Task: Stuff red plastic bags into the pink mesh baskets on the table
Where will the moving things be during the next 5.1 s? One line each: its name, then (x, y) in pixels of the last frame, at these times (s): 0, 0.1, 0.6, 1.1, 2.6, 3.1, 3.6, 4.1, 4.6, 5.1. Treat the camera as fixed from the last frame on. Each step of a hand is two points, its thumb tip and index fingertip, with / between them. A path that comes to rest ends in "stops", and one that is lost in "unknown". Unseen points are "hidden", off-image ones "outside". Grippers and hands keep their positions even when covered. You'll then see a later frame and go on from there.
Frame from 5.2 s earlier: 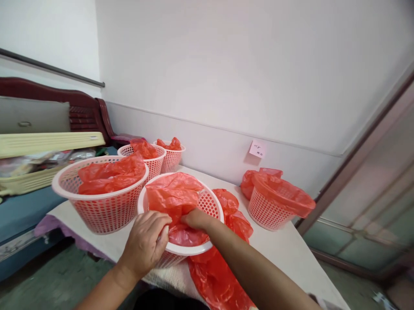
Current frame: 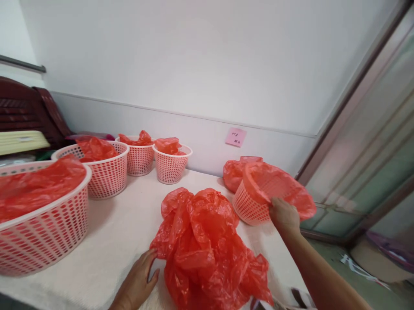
pink mesh basket: (267, 195) (272, 190) (236, 145) (165, 222) (115, 283) (109, 300) (110, 281) (84, 300) (102, 285) (104, 285)
red plastic liner bag: (278, 188) (285, 185) (260, 132) (150, 216) (111, 277) (97, 309) (127, 306) outside (136, 288) (134, 289)
left hand: (155, 267)/(158, 252) (155, 267)/(158, 252) (154, 268)/(159, 252) (141, 263)/(140, 255) (27, 291)/(39, 290) (31, 267)/(24, 293) outside outside outside outside
right hand: (272, 203)/(271, 206) (276, 199)/(277, 203) (265, 180)/(284, 202) (184, 261)/(181, 285) outside outside outside outside (199, 222)/(200, 228) (200, 219)/(202, 216)

